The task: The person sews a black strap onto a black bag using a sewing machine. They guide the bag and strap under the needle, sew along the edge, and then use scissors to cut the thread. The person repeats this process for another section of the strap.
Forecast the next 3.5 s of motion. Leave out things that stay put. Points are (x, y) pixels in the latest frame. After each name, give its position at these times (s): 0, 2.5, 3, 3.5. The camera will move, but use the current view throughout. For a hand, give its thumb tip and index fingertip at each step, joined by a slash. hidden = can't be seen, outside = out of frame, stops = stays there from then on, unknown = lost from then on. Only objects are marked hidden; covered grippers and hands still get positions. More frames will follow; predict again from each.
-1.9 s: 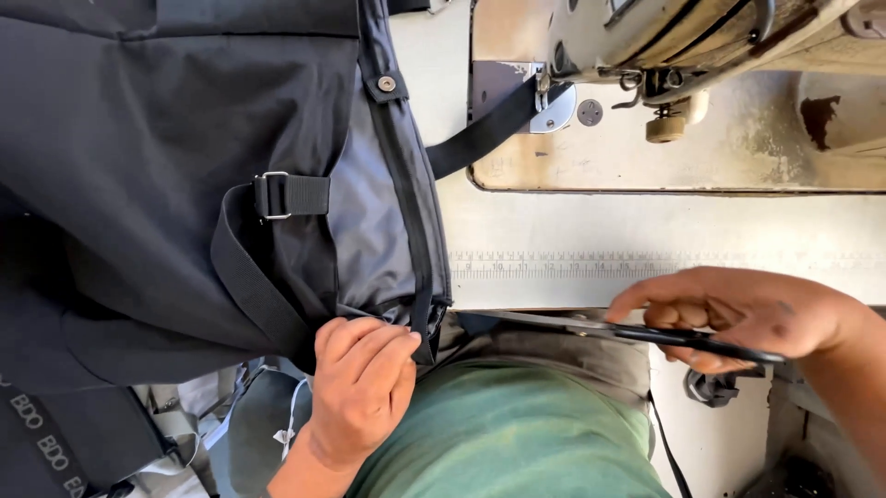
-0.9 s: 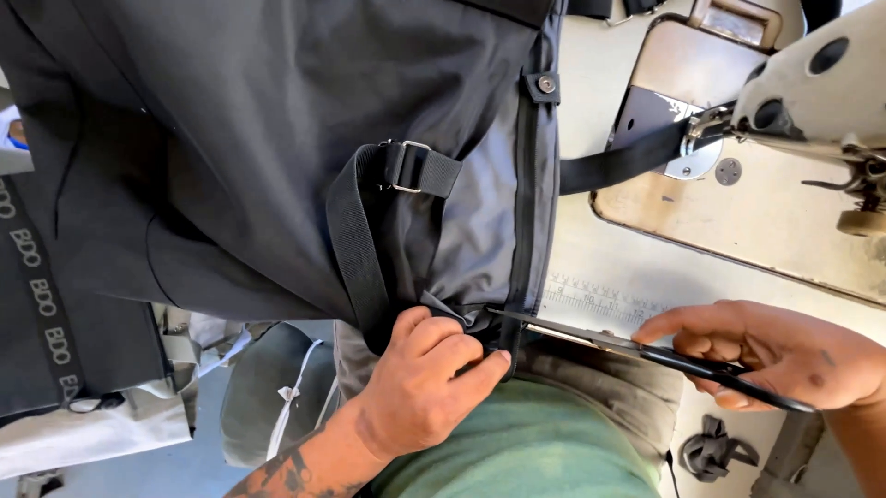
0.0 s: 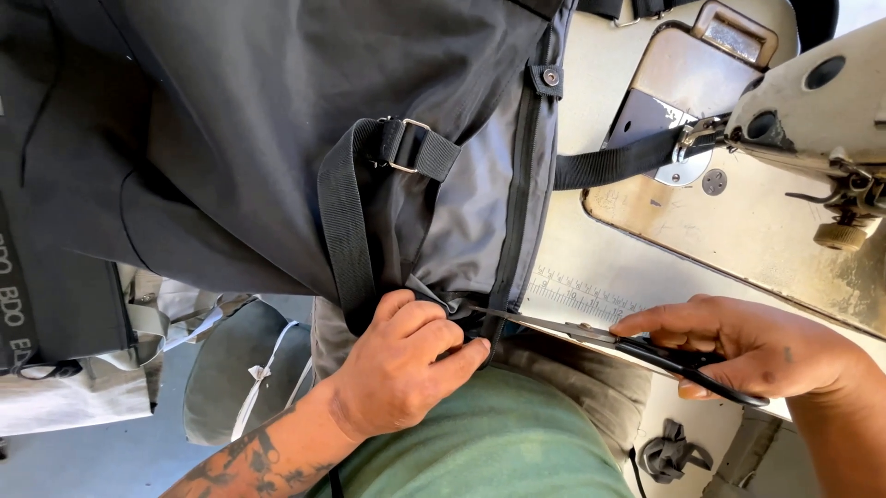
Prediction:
black bag with grey lining: (291, 145) (320, 46) stops
black-handled scissors: (609, 340) outside stops
long black fabric strip: hidden (652, 415) (814, 400) outside
left hand: (471, 344)/(480, 346) (111, 240)/(128, 213) (463, 201)/(470, 193) outside
right hand: (680, 386)/(615, 334) outside unknown

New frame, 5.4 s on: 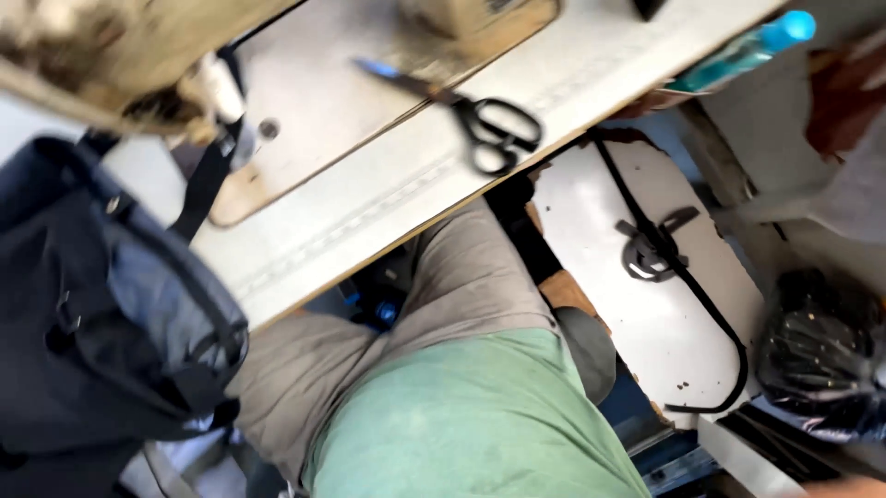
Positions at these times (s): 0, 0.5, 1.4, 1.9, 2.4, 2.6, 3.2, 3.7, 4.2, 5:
black bag with grey lining: (90, 311) (90, 311) (90, 311) (90, 311) (83, 333) (108, 307) (75, 322) (114, 314) (71, 341) outside
long black fabric strip: hidden hidden (682, 280) (695, 376) hidden hidden hidden hidden hidden hidden

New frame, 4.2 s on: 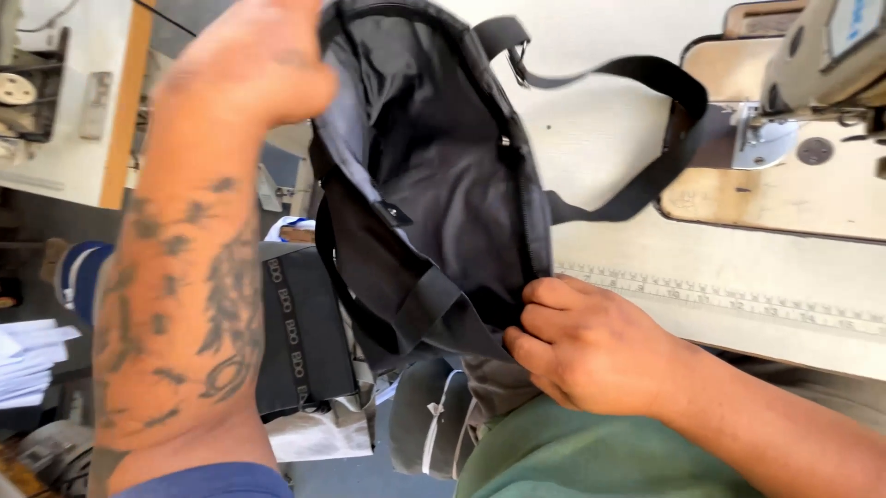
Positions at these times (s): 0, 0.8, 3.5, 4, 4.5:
black bag with grey lining: (429, 194) outside hidden outside outside
left hand: (303, 75)/(329, 47) outside (147, 405)/(206, 372) unknown
right hand: (520, 345)/(521, 338) (480, 384)/(491, 355) (827, 405)/outside outside (879, 325)/outside

